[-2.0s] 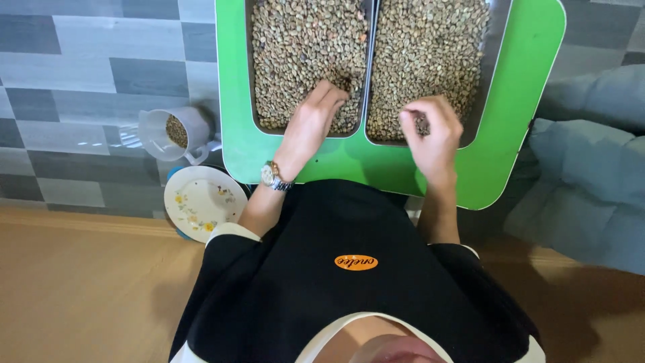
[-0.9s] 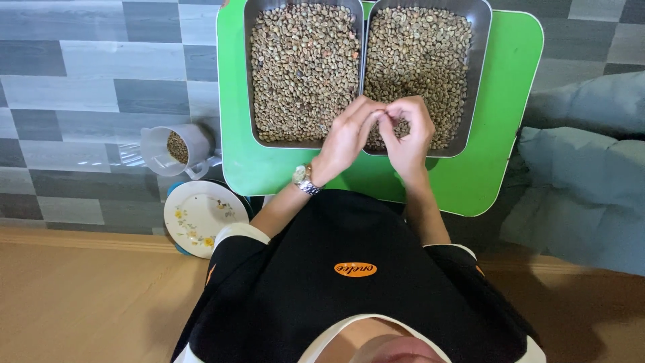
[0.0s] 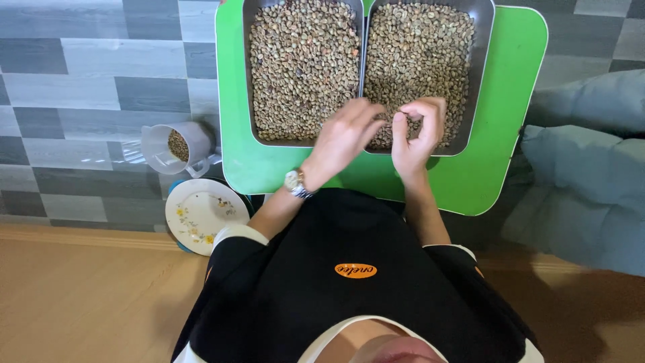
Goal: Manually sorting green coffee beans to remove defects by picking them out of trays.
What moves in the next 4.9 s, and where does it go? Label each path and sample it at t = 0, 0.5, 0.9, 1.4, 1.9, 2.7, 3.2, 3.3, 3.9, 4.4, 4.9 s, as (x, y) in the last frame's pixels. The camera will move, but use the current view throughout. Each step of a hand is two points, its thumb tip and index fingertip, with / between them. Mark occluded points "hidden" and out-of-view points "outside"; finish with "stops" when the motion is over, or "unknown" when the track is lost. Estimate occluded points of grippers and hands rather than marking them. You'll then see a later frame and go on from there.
left hand: (382, 120)/(384, 109) (350, 106)/(344, 100) (351, 103)/(347, 104) (385, 122)/(381, 122) (389, 130)/(376, 132) (302, 111)/(289, 90) (307, 94)/(303, 79) (307, 92)/(304, 80) (309, 90)/(310, 84) (320, 89)/(317, 89) (379, 112)/(373, 117)

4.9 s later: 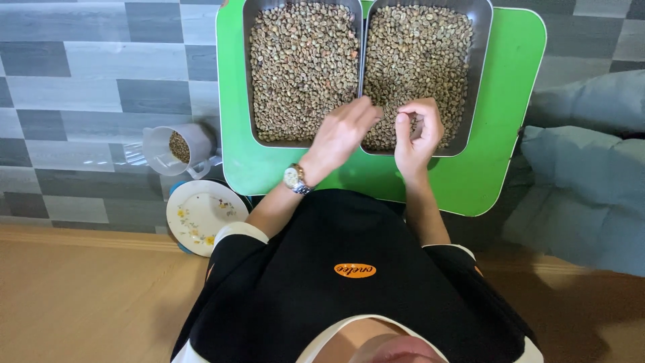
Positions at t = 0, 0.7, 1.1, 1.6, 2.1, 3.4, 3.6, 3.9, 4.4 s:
left hand: (380, 115)/(374, 119) (392, 120)/(383, 123) (397, 120)/(394, 120) (351, 107)/(347, 94) (329, 96)/(323, 70) (340, 83)/(343, 73) (340, 83)/(343, 73) (337, 83)/(339, 75) (347, 94)/(351, 93)

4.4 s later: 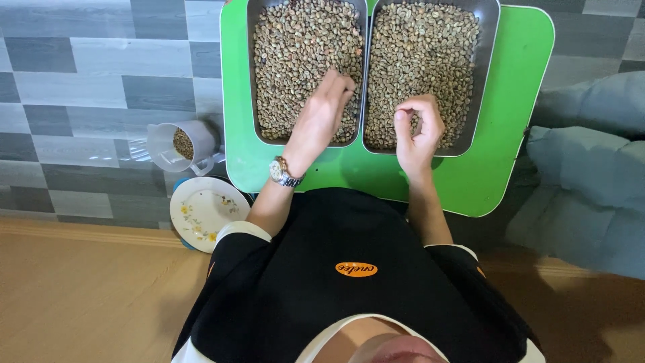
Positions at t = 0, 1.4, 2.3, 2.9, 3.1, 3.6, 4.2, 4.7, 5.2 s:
left hand: (350, 91)/(354, 90) (381, 118)/(386, 119) (383, 120)/(389, 119) (392, 120)/(390, 123) (397, 125)/(395, 128) (379, 134)/(372, 138) (341, 87)/(339, 69) (345, 70)/(352, 59) (342, 79)/(349, 73)
right hand: (399, 108)/(397, 109) (387, 114)/(390, 111) (388, 114)/(394, 111) (407, 106)/(407, 112) (407, 106)/(409, 110) (404, 107)/(405, 111) (398, 111)/(403, 107) stops

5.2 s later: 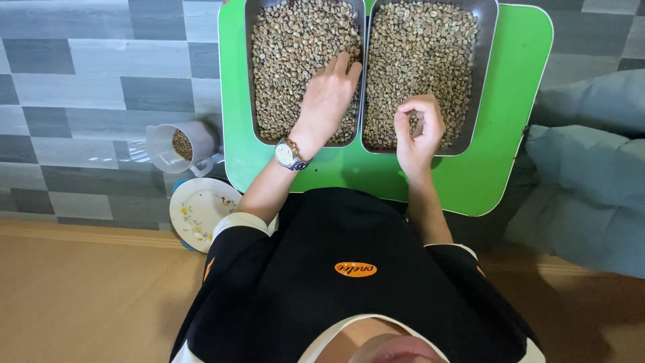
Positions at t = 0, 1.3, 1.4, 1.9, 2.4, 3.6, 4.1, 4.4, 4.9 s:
left hand: (341, 79)/(347, 73) (350, 86)/(351, 81) (358, 85)/(355, 84) (392, 114)/(389, 116) (396, 117)/(389, 118) (345, 98)/(338, 104) (326, 72)/(304, 25) (294, 89)/(318, 55) (288, 68)/(292, 53)

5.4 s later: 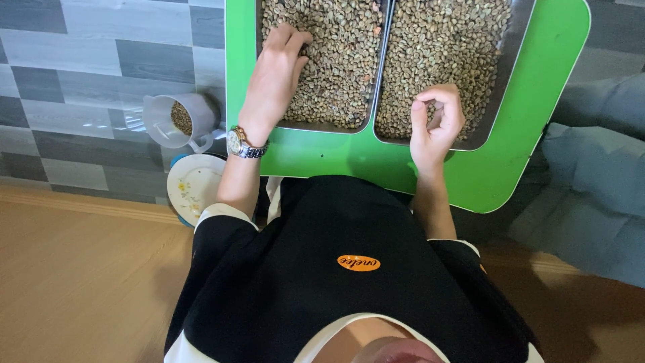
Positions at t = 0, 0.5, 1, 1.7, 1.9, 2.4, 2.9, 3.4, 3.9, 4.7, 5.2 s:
left hand: (301, 62)/(311, 39) (310, 61)/(317, 43) (313, 57)/(318, 45) (313, 57)/(315, 46) (312, 56)/(315, 45) (380, 91)/(383, 91) (408, 100)/(414, 101) (414, 94)/(422, 95) (414, 98)/(423, 94) (336, 76)/(338, 72) (325, 60)/(322, 30)
right hand: (413, 99)/(420, 98) (413, 99)/(419, 96) (412, 99)/(418, 96) (411, 99)/(417, 95) (411, 100)/(418, 96) (399, 97)/(405, 94) (414, 98)/(416, 92) (428, 96)/(430, 96) (425, 97)/(427, 98) (422, 97)/(421, 98) (415, 97)/(423, 96)

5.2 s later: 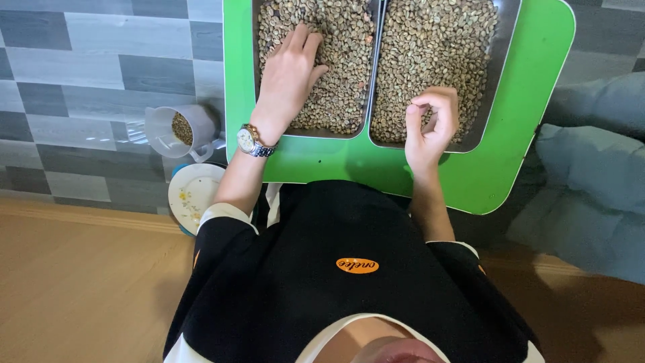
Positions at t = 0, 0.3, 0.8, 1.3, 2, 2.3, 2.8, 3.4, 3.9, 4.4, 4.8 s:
left hand: (320, 67)/(316, 39) (321, 62)/(318, 49) (310, 56)/(317, 49) (335, 65)/(332, 67) (404, 115)/(397, 115) (344, 89)/(339, 93) (315, 66)/(304, 43) (314, 62)/(314, 57) (316, 62)/(319, 58) (385, 103)/(392, 97) (399, 113)/(405, 108)

